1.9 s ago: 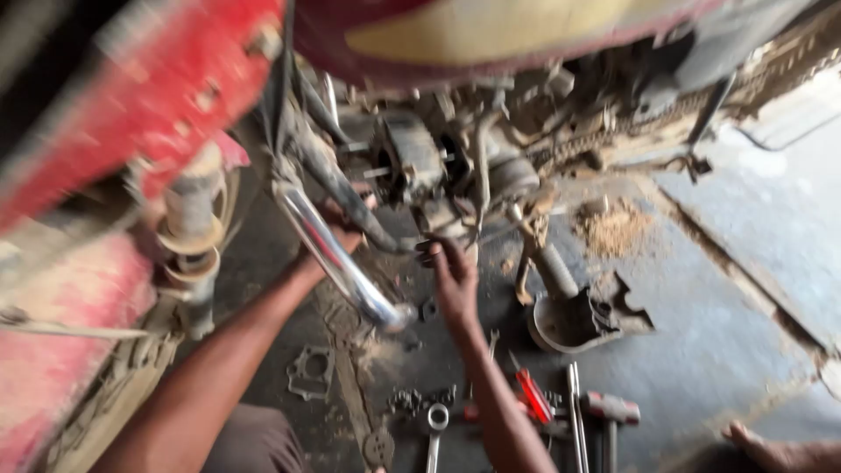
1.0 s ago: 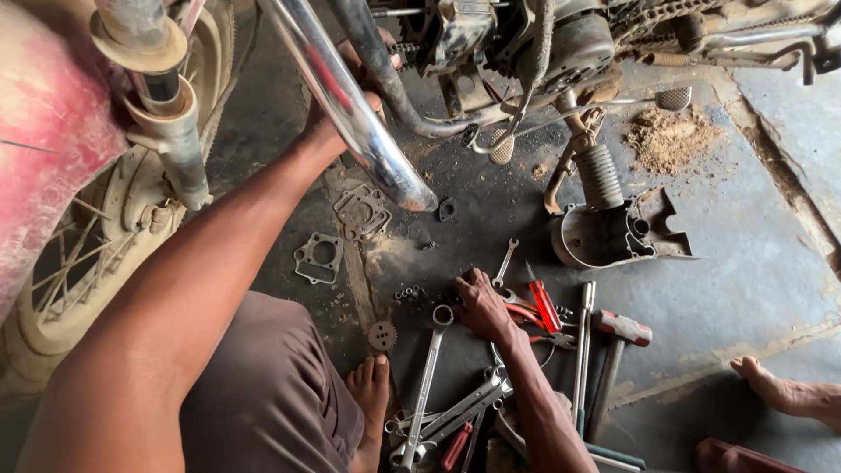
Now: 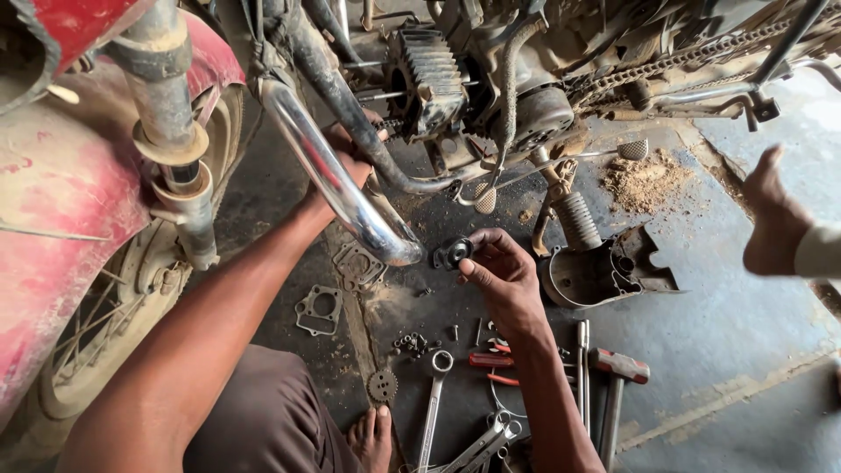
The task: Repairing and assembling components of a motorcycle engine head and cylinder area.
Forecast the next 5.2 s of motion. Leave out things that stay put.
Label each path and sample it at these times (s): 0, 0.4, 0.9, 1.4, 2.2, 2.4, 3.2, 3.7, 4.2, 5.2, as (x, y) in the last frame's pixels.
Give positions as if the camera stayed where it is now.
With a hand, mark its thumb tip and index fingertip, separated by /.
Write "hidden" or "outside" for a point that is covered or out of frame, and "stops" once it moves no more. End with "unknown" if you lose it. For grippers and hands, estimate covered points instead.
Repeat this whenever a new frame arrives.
small black chain guide roller: (459, 251) (457, 232) (430, 192) (419, 177) (420, 164) (410, 153) (400, 140) (400, 143) hidden hidden
left hand: (381, 138)/(374, 126) (382, 136)/(377, 125) (388, 137)/(378, 124) (385, 143)/(374, 129) (383, 135)/(377, 122) (383, 137)/(380, 121) (384, 130)/(381, 128) (386, 137)/(381, 126) (397, 144)/(387, 126) (400, 135)/(392, 117)
right hand: (464, 264)/(470, 242) (457, 252)/(471, 239) (424, 220)/(436, 208) (414, 204)/(430, 187) (435, 176)/(428, 172) (424, 171)/(421, 165) (413, 148)/(408, 149) (412, 153)/(416, 151) (413, 153)/(423, 149) (429, 164)/(437, 159)

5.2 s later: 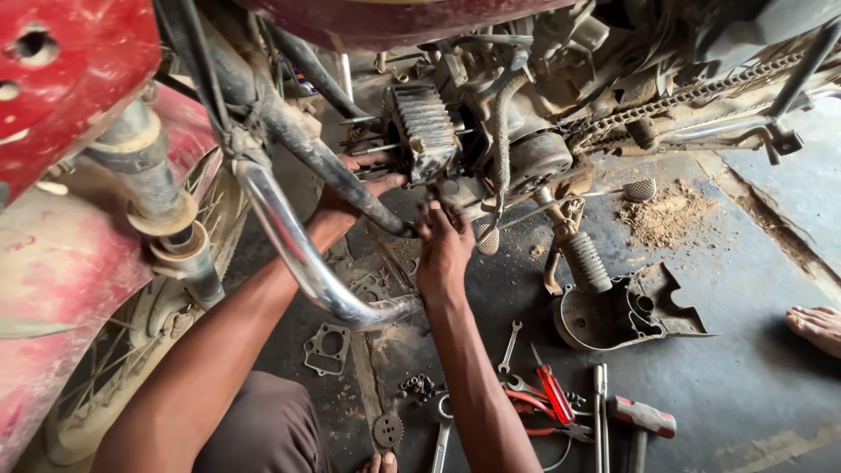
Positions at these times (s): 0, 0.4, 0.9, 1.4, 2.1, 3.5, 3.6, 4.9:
left hand: (403, 181)/(396, 162) (404, 180)/(392, 164) (406, 174)/(408, 160) (406, 180)/(399, 167) (404, 180)/(381, 151) (409, 173)/(375, 148) (408, 175)/(374, 148) (414, 172)/(392, 141)
right hand: (435, 206)/(443, 199) (450, 175)/(459, 153) (440, 172)/(463, 147) (441, 169)/(447, 151) (438, 174)/(461, 142) (448, 170)/(455, 148) (447, 172)/(452, 149) (449, 174)/(455, 158)

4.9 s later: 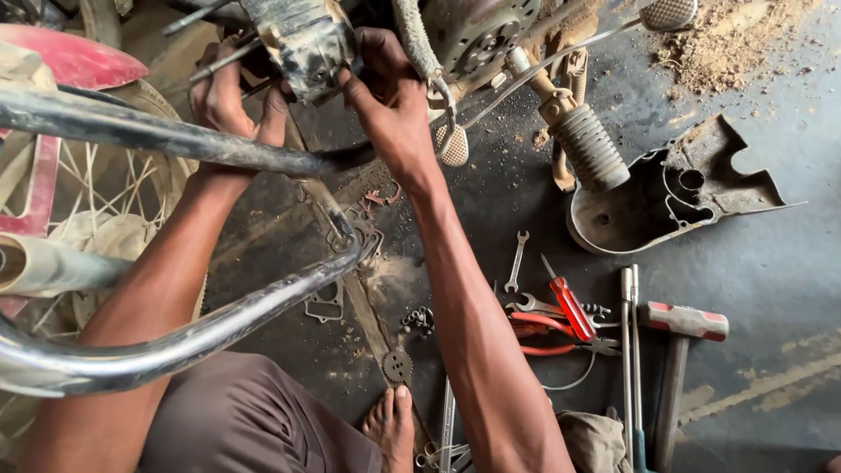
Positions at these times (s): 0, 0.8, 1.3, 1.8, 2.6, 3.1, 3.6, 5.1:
small metal bolt: hidden hidden (433, 260) (380, 186) (294, 80) (275, 79) hidden hidden
left hand: (292, 82)/(253, 37) (286, 77)/(267, 62) (292, 78)/(273, 55) (298, 74)/(279, 63) (297, 65)/(278, 36) (295, 65)/(281, 44) (292, 70)/(280, 43) (292, 64)/(275, 27)
right hand: (340, 74)/(350, 43) (406, 143)/(410, 123) (450, 257)/(434, 240) (396, 194)/(403, 185) (327, 86)/(335, 76) (316, 75)/(366, 22) (312, 93)/(361, 20) (312, 83)/(345, 15)

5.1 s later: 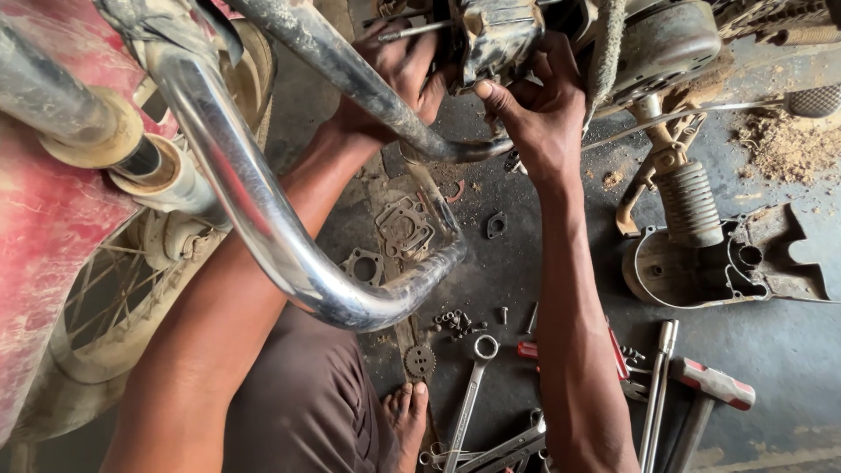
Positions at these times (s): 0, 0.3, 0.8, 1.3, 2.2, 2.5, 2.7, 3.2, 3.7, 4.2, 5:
left hand: (440, 60)/(443, 22) (439, 64)/(446, 22) (437, 80)/(436, 28) (434, 65)/(435, 41) (442, 98)/(425, 72) (432, 105)/(419, 75) (429, 114)/(423, 85) (435, 111)/(417, 89) (439, 114)/(423, 97) (428, 102)/(418, 98) (423, 129)/(407, 104)
right hand: (477, 85)/(519, 33) (479, 85)/(518, 41) (481, 85)/(522, 42) (486, 81)/(534, 46) (539, 51)/(509, 93) (505, 64)/(503, 104) (511, 70)/(498, 92) (540, 49)/(532, 77) (540, 63)/(530, 98) (525, 78)/(501, 96) (525, 81)/(513, 104)

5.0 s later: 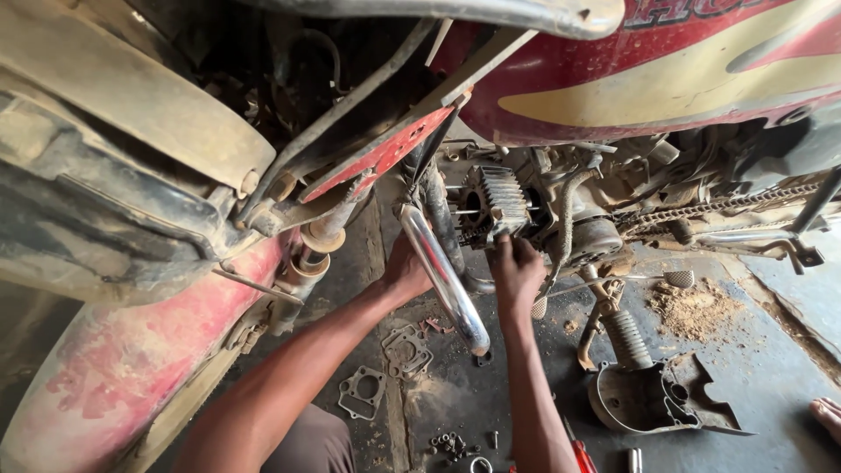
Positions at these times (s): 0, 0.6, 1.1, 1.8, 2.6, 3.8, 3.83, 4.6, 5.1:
metal timing chain: (470, 238) (469, 238) (473, 239) (474, 235) (476, 233) (479, 229) (478, 229) (464, 225) (451, 224)
left hand: (445, 260)/(437, 245) (445, 262)/(435, 247) (447, 263)/(438, 243) (446, 259)/(439, 244) (447, 256)/(441, 251) (448, 252)/(440, 240) (447, 252)/(440, 240) (441, 252)/(442, 228) (430, 215)/(417, 223)
right hand: (506, 239)/(497, 251) (495, 240)/(498, 245) (497, 242)/(498, 245) (503, 239)/(501, 244) (499, 240)/(503, 245) (501, 238)/(505, 234) (502, 241)/(506, 237) (471, 251)/(482, 229) (440, 263)/(466, 228)

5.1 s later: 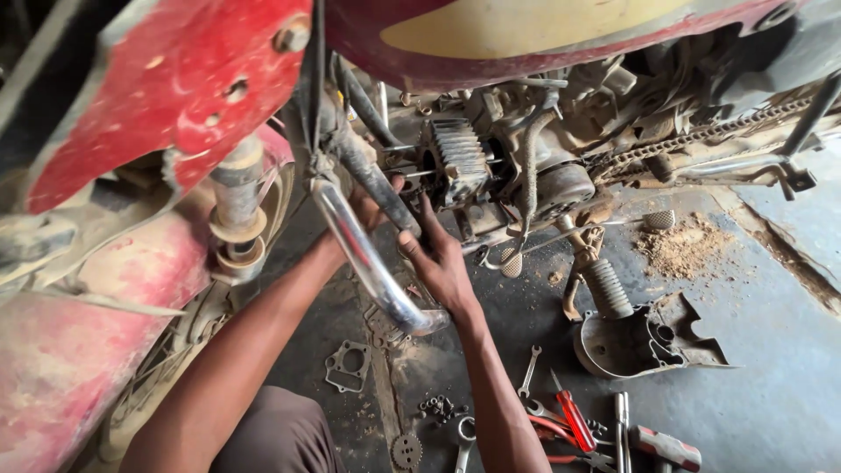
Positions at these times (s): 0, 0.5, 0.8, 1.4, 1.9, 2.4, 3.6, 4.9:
left hand: (397, 185)/(386, 194) (431, 180)/(431, 170) (445, 175)/(444, 167) (442, 178)/(430, 163) (447, 174)/(441, 167) (454, 170)/(445, 173) (408, 197)/(421, 185) (415, 192)/(435, 185)
right hand: (398, 238)/(427, 197) (385, 242)/(411, 196) (381, 250)/(412, 200) (377, 247)/(402, 201) (380, 245)/(406, 200) (382, 244)/(403, 194) (397, 231)/(422, 181) (396, 243)/(415, 189)

